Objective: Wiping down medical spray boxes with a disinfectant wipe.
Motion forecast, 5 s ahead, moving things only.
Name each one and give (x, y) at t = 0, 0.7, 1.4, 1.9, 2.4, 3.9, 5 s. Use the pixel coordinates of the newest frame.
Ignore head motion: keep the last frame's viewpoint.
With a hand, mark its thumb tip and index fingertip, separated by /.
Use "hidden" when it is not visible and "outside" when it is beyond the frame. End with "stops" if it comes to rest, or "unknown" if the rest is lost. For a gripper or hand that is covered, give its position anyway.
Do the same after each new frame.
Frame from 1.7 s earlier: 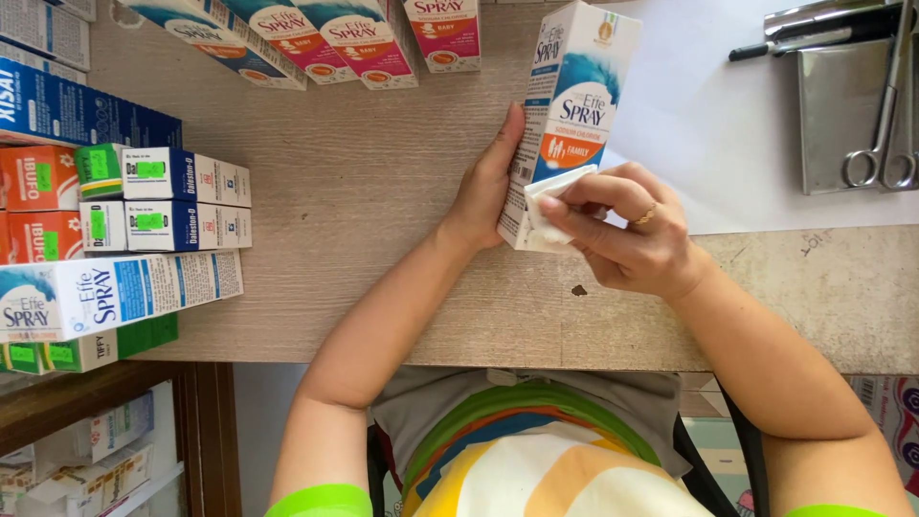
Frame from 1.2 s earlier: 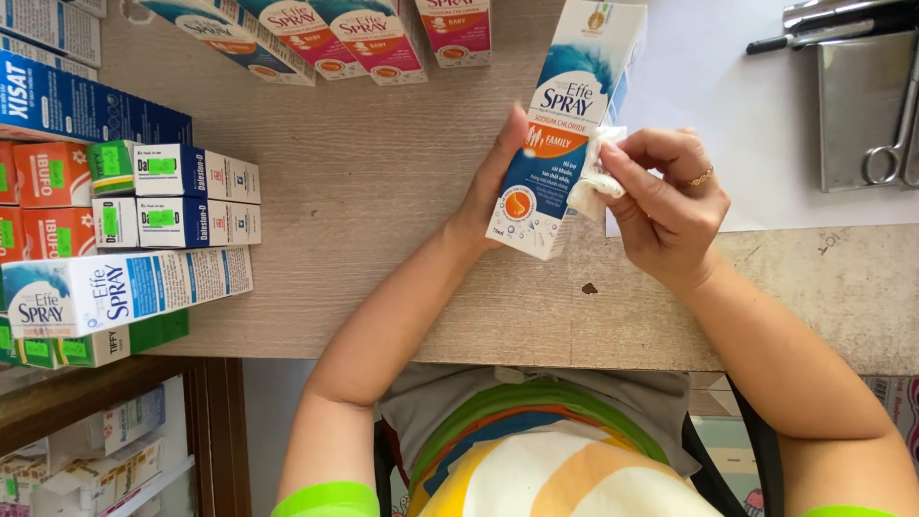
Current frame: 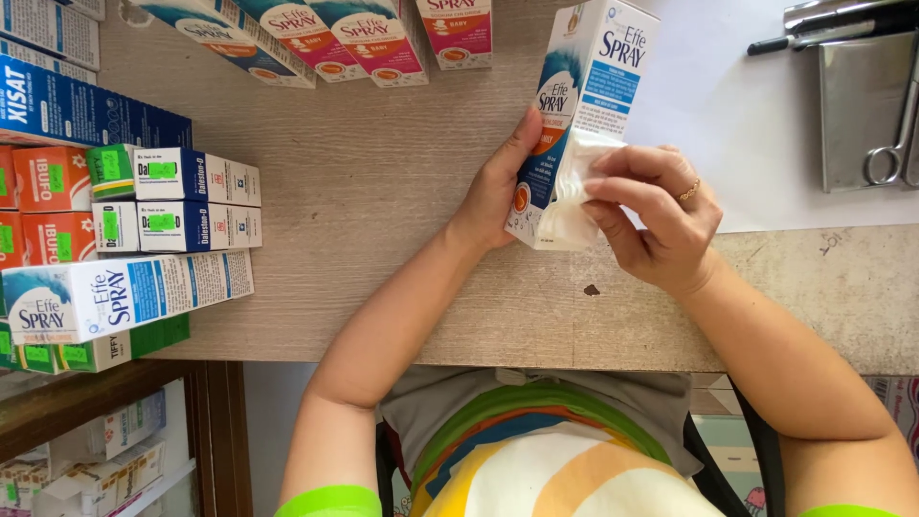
blue and white Effe Spray Family box: (580, 125) (577, 124) (596, 151) (571, 127) (611, 169) (580, 137) (636, 117)
white disinfectant wipe: (577, 187) (568, 193) (617, 155) (558, 208) (681, 118) (593, 186) (698, 161)
left hand: (528, 111)/(590, 123) (524, 111)/(587, 127) (549, 130)/(602, 141) (518, 109)/(581, 123) (578, 158)/(612, 150) (522, 126)/(605, 139) (609, 203)/(569, 89)
right hand: (580, 202)/(594, 184) (563, 220)/(568, 194) (615, 162)/(631, 131) (563, 228)/(550, 208) (674, 131)/(699, 94) (592, 197)/(596, 172) (691, 152)/(714, 120)

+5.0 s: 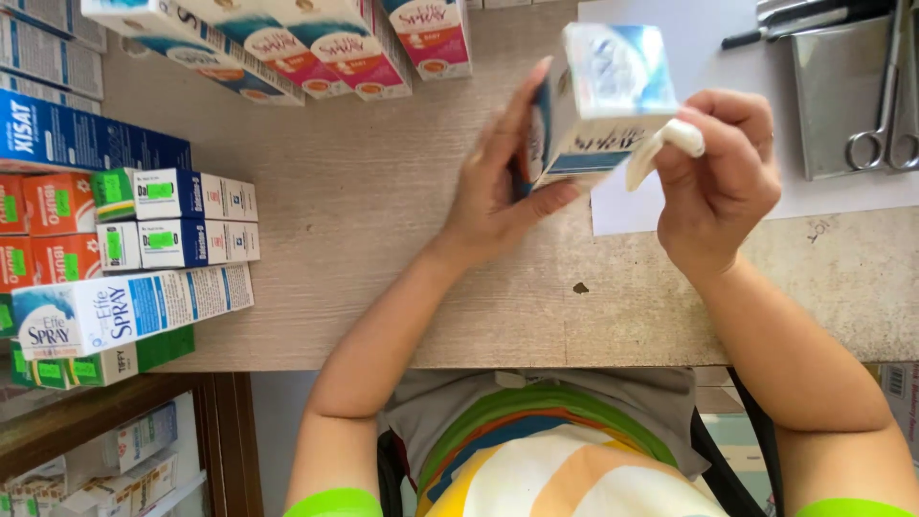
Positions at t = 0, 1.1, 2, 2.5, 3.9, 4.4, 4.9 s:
blue and white Effe Spray Family box: (596, 109) (592, 155) (496, 113) (525, 121) hidden hidden hidden
white disinfectant wipe: (663, 148) (685, 127) (665, 152) (627, 186) (650, 109) (658, 98) (662, 100)
left hand: (578, 195)/(530, 87) (583, 207)/(558, 108) (450, 138)/(523, 106) (478, 143)/(555, 118) unknown
right hand: (655, 139)/(676, 107) (700, 139)/(706, 117) (694, 173)/(676, 160) (590, 202)/(620, 182) (663, 118)/(667, 120) (672, 116)/(663, 111) (677, 115)/(657, 116)

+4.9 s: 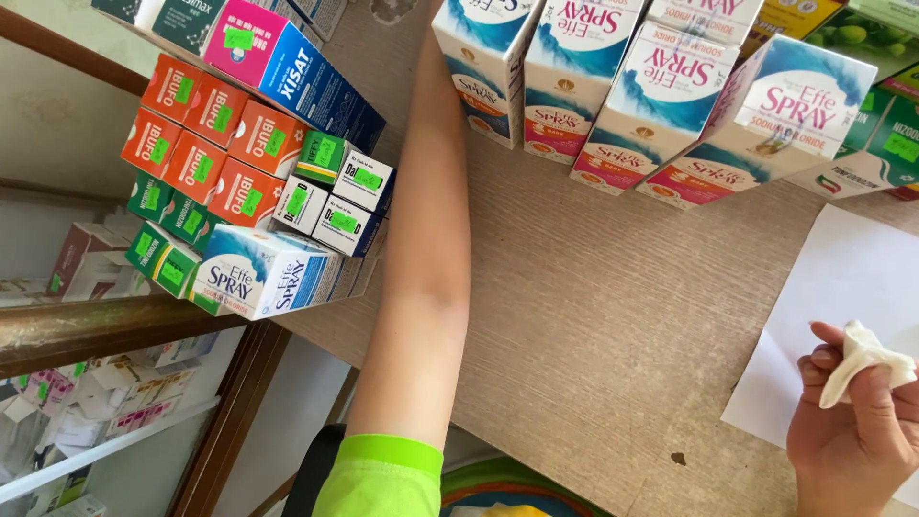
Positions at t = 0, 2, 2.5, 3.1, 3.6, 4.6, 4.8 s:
blue and white Effe Spray Family box: hidden (239, 126) (777, 417) (748, 395) (729, 386) (753, 382) (751, 376)
white disinfectant wipe: (863, 360) outside outside (853, 369) (756, 361) (672, 426) (684, 423)
left hand: outside (281, 31)/outside (707, 455)/(691, 410) (661, 488)/(684, 373) (661, 466)/(678, 365) (661, 460)/(681, 373) (658, 455)/(680, 365)
right hand: (871, 383)/(849, 373) outside outside (859, 375)/(886, 373) (764, 387)/(767, 378) (682, 453)/(686, 449) (697, 430)/(698, 434)

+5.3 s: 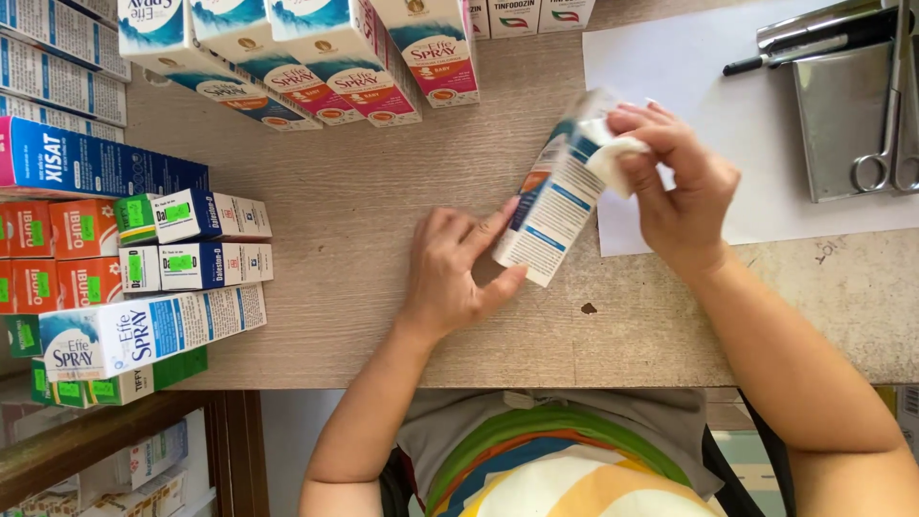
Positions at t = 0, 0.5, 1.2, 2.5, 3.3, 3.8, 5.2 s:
white disinfectant wipe: (613, 155) (551, 182) (579, 139) (509, 249) (569, 133) (518, 267) (587, 120)
left hand: (523, 272)/(511, 202) (555, 294)/(505, 196) (548, 295)/(514, 199) (545, 295)/(489, 180) (544, 290)/(486, 178) (548, 295)/(485, 185) (557, 298)/(521, 198)
right hand: (626, 148)/(630, 132) (562, 191)/(555, 183) (583, 151)/(587, 108) (531, 262)/(516, 252) (570, 158)/(572, 130) (547, 271)/(518, 272) (599, 137)/(587, 110)

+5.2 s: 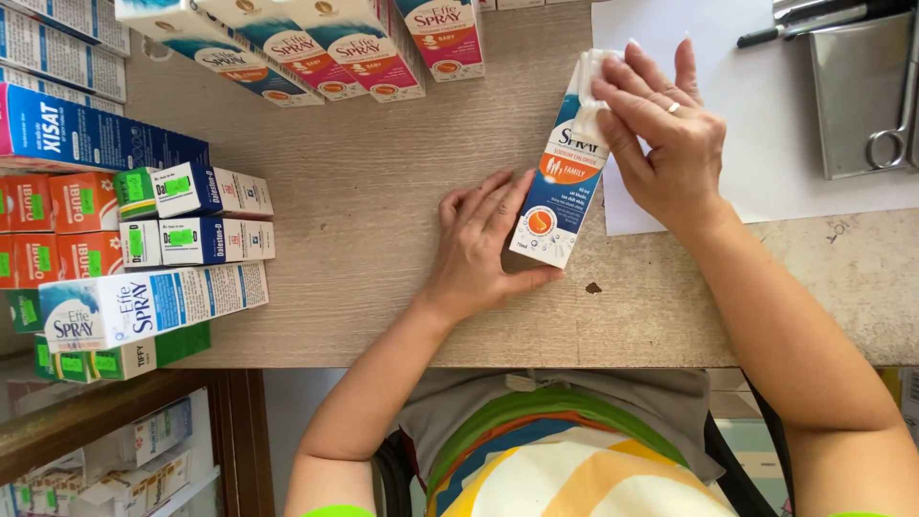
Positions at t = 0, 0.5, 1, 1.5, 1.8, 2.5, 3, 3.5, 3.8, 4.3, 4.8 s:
white disinfectant wipe: (593, 95) (521, 242) (570, 101) (524, 249) (592, 105) (532, 220) (563, 144) (543, 187) (517, 221) (551, 196) (594, 118)
left hand: (559, 278)/(525, 176) (539, 264)/(525, 179) (553, 281)/(528, 173) (538, 259)/(525, 175) (551, 284)/(529, 176) (547, 274)/(527, 177) (552, 282)/(527, 183) (549, 286)/(525, 182) (545, 273)/(528, 193) (551, 283)/(527, 180) (553, 282)/(527, 181)
right hand: (605, 112)/(593, 84) (547, 253)/(522, 245) (582, 132)/(570, 115) (547, 246)/(535, 253) (611, 129)/(599, 108) (527, 233)/(532, 223) (576, 152)/(573, 135) (553, 207)/(554, 208) (532, 229)/(541, 230) (559, 194)/(571, 212) (600, 141)/(607, 152)

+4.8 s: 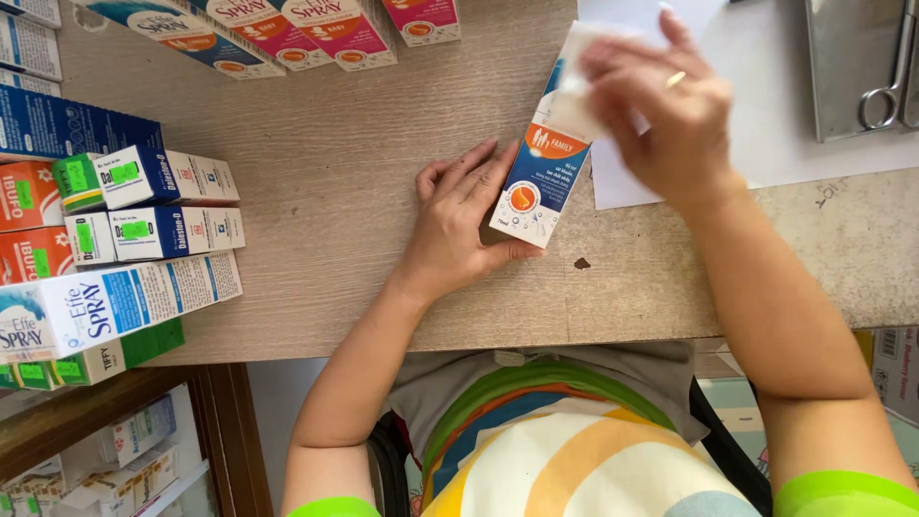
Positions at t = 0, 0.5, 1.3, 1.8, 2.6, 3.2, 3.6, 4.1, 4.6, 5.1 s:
blue and white Effe Spray Family box: (561, 136) (542, 122) (558, 125) (554, 133) (556, 127) (545, 134) (539, 136) (553, 128) (549, 132) (557, 130)
white disinfectant wipe: (580, 80) (580, 93) (495, 196) (544, 125) (510, 167) (564, 60) (541, 93) (487, 199) (573, 61) (489, 224)
left hand: (541, 259)/(510, 152) (510, 221)/(491, 141) (525, 241)/(497, 154) (534, 250)/(500, 148) (531, 251)/(498, 150) (533, 252)/(499, 150) (531, 252)/(496, 148) (526, 249)/(500, 149) (536, 251)/(502, 148) (526, 244)/(506, 146)
right hand: (586, 105)/(595, 118) (603, 86)/(605, 81) (514, 230)/(505, 223) (534, 161)/(532, 138) (518, 192)/(507, 179) (580, 58)/(578, 35) (556, 116)/(560, 98) (496, 216)/(491, 199) (583, 57)/(592, 53) (502, 235)/(493, 220)

